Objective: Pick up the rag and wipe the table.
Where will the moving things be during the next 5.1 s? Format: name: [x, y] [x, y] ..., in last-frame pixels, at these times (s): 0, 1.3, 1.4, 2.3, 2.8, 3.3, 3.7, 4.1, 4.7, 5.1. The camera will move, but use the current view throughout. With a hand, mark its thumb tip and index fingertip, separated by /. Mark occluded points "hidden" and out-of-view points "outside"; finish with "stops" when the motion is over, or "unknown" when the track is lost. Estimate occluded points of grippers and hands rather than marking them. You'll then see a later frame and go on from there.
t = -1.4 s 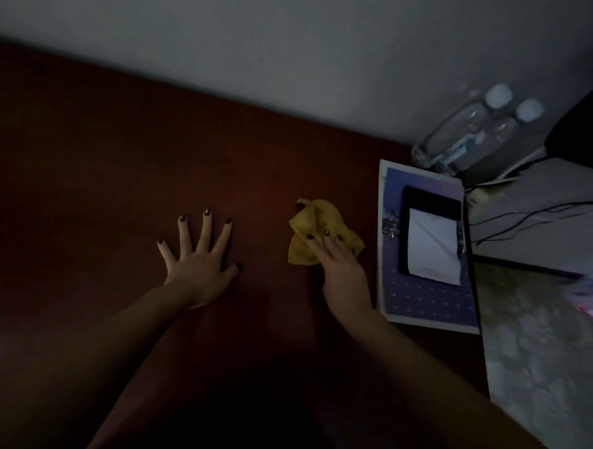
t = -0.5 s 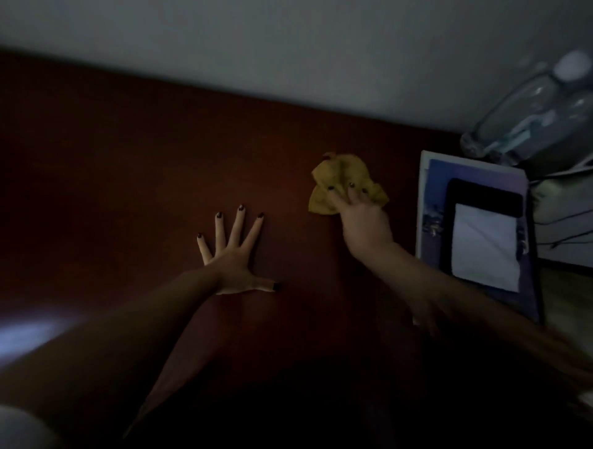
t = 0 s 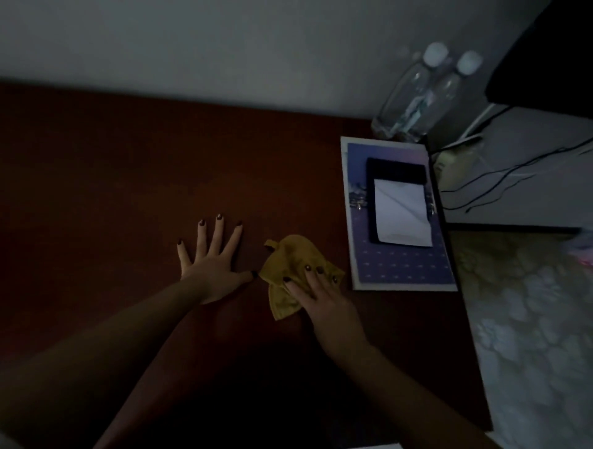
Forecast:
yellow rag: [297, 273] [294, 333] [338, 339] [330, 373] [450, 391] [286, 387] [451, 370] [342, 330] [450, 317] [384, 329]
left hand: [258, 274]/[238, 222] [247, 300]/[234, 241] [260, 338]/[257, 273] [268, 373]/[275, 317] [265, 374]/[272, 318] [264, 357]/[277, 317] [251, 344]/[271, 303] [248, 344]/[264, 299] [246, 345]/[264, 302] [252, 347]/[270, 299]
right hand: [314, 298]/[286, 279] [306, 369]/[280, 336] [350, 379]/[327, 340] [319, 419]/[305, 383] [427, 414]/[446, 380] [292, 436]/[279, 405] [448, 398]/[450, 360] [336, 353]/[331, 314] [445, 344]/[450, 317] [377, 356]/[373, 317]

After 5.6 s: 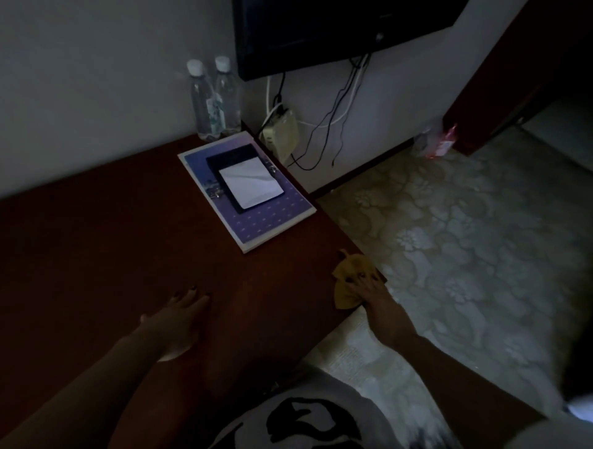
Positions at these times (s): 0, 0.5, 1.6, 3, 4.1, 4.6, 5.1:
yellow rag: [358, 280] [272, 334] [234, 313] [303, 241] stops
purple calendar with black notepad: [246, 186] [246, 186] [246, 186] [242, 189] outside outside outside
left hand: [200, 327]/[209, 289] [198, 312]/[205, 284] [178, 297]/[178, 278] [219, 221]/[223, 231] outside outside outside
right hand: [369, 299]/[348, 278] [284, 346]/[262, 339] [257, 316]/[235, 322] [261, 193]/[272, 190] outside outside outside

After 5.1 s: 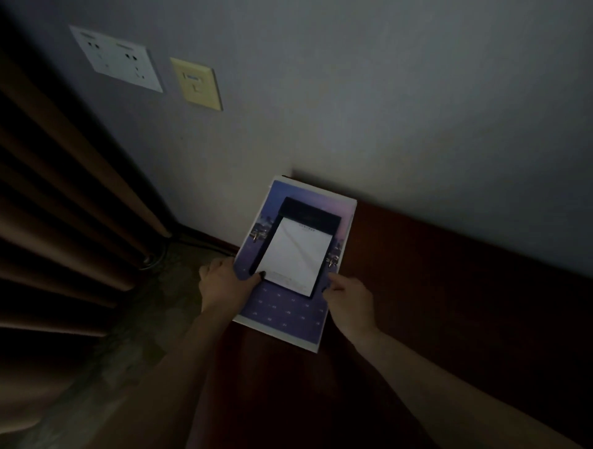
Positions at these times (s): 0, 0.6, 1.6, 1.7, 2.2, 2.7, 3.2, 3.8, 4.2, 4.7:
left hand: [263, 270]/[239, 266] [303, 263]/[284, 236] outside outside outside outside outside outside outside outside
right hand: [328, 290]/[330, 277] [372, 315]/[365, 298] outside outside outside outside outside outside outside outside

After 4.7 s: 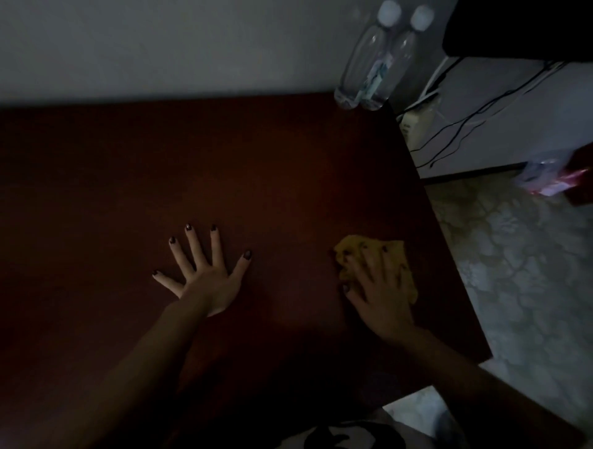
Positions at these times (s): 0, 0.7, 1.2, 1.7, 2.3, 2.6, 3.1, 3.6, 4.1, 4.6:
yellow rag: [376, 268] [331, 145] [348, 189] [330, 215] [291, 114] [289, 189] [280, 179] [270, 121] [320, 201] [318, 135]
left hand: [250, 251]/[211, 224] [285, 207]/[244, 182] [296, 213]/[245, 184] [244, 207]/[219, 177] [249, 216]/[220, 178] [249, 217]/[219, 177] [250, 216]/[219, 178] [252, 215]/[221, 176] [248, 185]/[211, 167] [257, 185]/[213, 159]
right hand: [344, 285]/[352, 251] [309, 168]/[297, 146] [332, 227]/[313, 198] [326, 248]/[302, 233] [270, 137]/[260, 113] [294, 236]/[265, 216] [286, 211]/[259, 196] [251, 148]/[242, 117] [299, 225]/[292, 199] [295, 145]/[288, 124]

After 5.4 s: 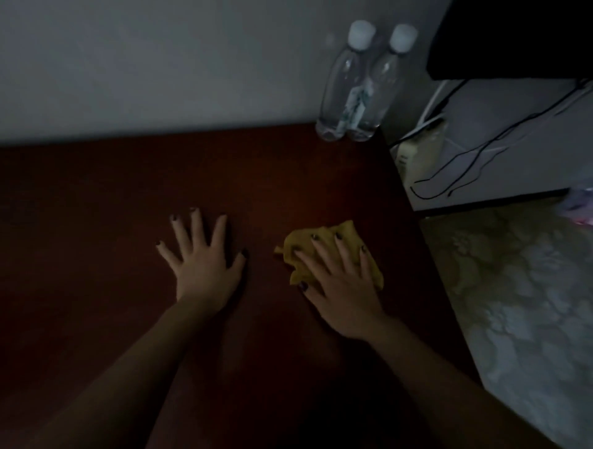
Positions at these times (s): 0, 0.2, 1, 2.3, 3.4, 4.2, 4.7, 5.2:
yellow rag: [333, 258] [345, 262] [367, 223] [368, 247] [370, 272] stops
clear water bottle with white cap: [343, 88] [343, 88] [343, 88] [343, 88] [331, 91] outside outside outside
clear water bottle with white cap: [379, 90] [379, 90] [379, 90] [379, 90] [368, 94] outside outside outside
left hand: [243, 248]/[221, 213] [295, 238]/[279, 202] [298, 240]/[280, 203] [293, 244]/[280, 202] [351, 89]/[321, 57] outside outside outside
right hand: [300, 283]/[295, 247] [325, 280]/[313, 250] [336, 237]/[336, 205] [340, 265]/[337, 229] [341, 115]/[366, 92] outside outside outside

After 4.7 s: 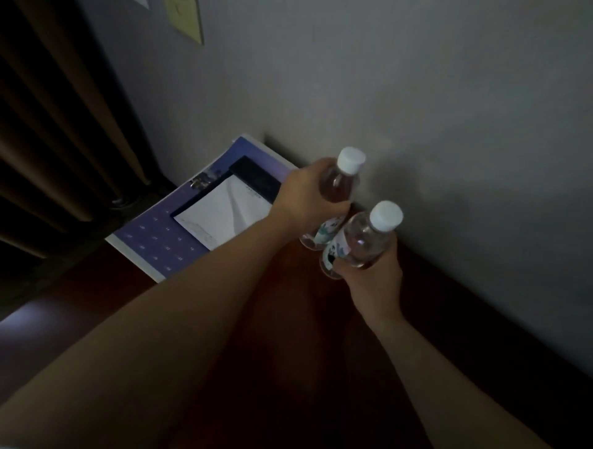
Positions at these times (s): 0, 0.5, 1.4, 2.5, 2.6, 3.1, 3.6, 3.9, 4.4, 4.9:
clear water bottle with white cap: [331, 202] [336, 181] hidden hidden hidden hidden hidden hidden hidden hidden
clear water bottle with white cap: [359, 243] [367, 206] hidden hidden hidden hidden hidden hidden hidden hidden
left hand: [352, 201]/[342, 166] [345, 202]/[341, 145] outside outside outside outside outside outside outside outside
right hand: [333, 263]/[365, 226] [340, 239]/[368, 204] outside outside outside outside outside outside outside outside

